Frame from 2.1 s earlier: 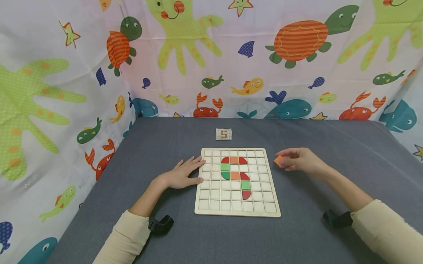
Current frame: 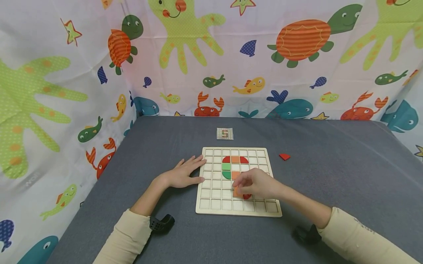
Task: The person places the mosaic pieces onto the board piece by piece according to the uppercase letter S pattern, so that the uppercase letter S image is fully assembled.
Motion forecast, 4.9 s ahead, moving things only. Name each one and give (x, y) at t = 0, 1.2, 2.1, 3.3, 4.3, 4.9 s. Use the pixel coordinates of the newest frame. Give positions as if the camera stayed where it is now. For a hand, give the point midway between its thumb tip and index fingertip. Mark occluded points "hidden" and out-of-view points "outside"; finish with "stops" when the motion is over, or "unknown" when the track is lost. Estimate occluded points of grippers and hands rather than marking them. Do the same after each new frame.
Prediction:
right hand: (237, 190) (235, 188) (257, 153) (290, 142) (281, 155) (281, 156)

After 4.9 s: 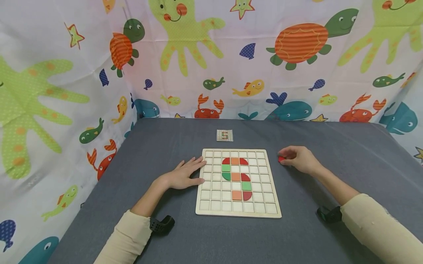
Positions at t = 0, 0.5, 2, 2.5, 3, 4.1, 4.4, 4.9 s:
red quarter-circle mosaic tile: (282, 158) (280, 157) (275, 157) (260, 160) (249, 167) (228, 184) (226, 190) (226, 191)
right hand: (280, 158) (278, 157) (274, 157) (259, 161) (247, 166) (228, 183) (225, 188) (225, 190)

